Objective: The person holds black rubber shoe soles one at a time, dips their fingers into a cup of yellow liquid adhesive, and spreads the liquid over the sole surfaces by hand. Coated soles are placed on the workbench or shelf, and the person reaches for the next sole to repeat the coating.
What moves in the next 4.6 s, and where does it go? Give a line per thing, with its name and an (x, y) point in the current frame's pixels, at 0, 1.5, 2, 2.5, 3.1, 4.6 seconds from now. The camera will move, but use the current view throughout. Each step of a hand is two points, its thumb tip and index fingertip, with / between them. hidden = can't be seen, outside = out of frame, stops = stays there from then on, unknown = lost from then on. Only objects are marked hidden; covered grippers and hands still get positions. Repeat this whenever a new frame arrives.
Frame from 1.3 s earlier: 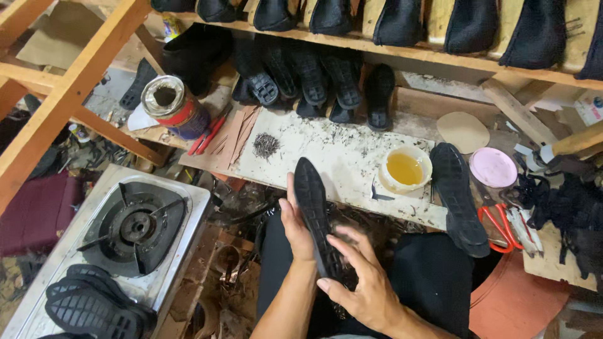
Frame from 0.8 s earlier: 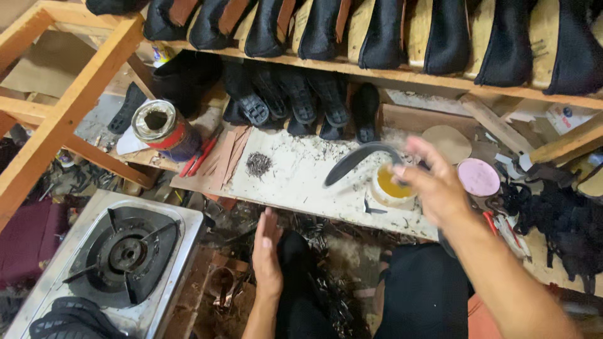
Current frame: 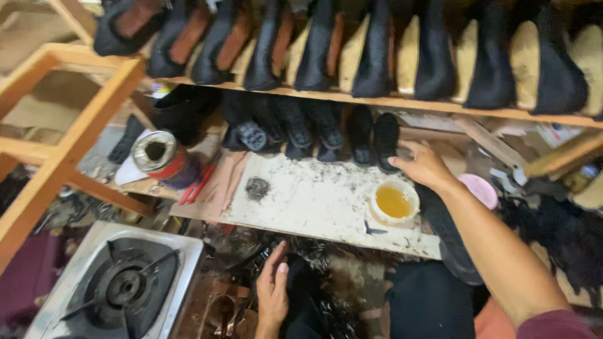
black rubber shoe sole: hidden (314, 285) (342, 287) (344, 284) (348, 265) (353, 262)
left hand: (283, 259)/(282, 240) (314, 273)/(328, 274) (340, 269)/(350, 254) (338, 267)/(347, 255) (349, 278)/(354, 257) (348, 280)/(359, 251)
right hand: (376, 157)/(391, 131) (389, 222)/(399, 211) (378, 291)/(361, 273) (379, 288)/(360, 280) (380, 234)/(383, 207) (386, 276)/(371, 277)

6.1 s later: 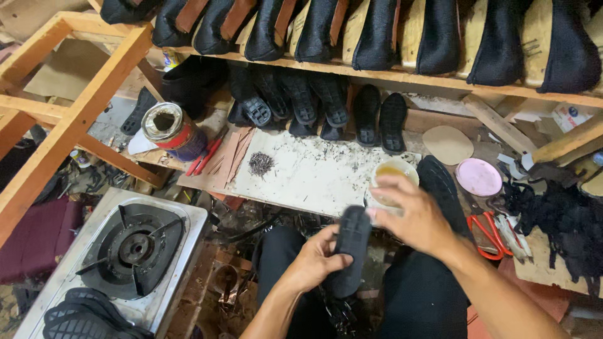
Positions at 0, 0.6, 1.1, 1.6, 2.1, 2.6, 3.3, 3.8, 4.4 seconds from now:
black rubber shoe sole: (350, 251) (333, 253) (344, 249) (352, 258) (348, 236) (337, 239) (338, 222) (326, 210) (329, 271)
left hand: (350, 262)/(353, 234) (331, 247)/(334, 222) (341, 241)/(346, 215) (352, 256)/(359, 226) (349, 252)/(351, 220) (336, 254)/(342, 217) (343, 240)/(336, 199) (344, 250)/(331, 209) (283, 243)/(336, 228)
right hand: (373, 218)/(372, 193) (395, 209)/(401, 195) (377, 238)/(367, 215) (389, 224)/(365, 207) (373, 255)/(370, 226) (380, 259)/(355, 246) (379, 244)/(360, 233) (372, 250)/(371, 214) (381, 205)/(390, 181)

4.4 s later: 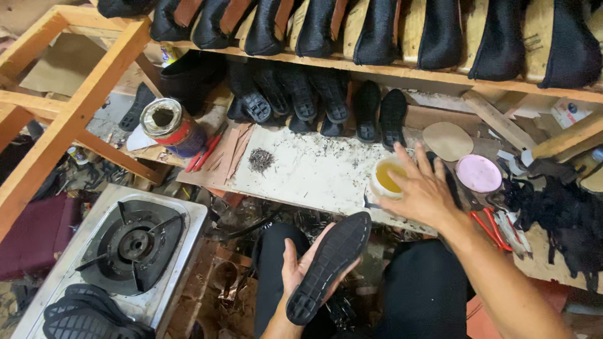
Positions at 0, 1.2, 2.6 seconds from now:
black rubber shoe sole: (329, 266) (344, 238) (397, 126)
left hand: (283, 239)/(336, 224) (292, 211)/(348, 194) (268, 220)/(280, 195)
right hand: (381, 201)/(390, 177) (352, 270)/(344, 242) (424, 161)/(433, 133)

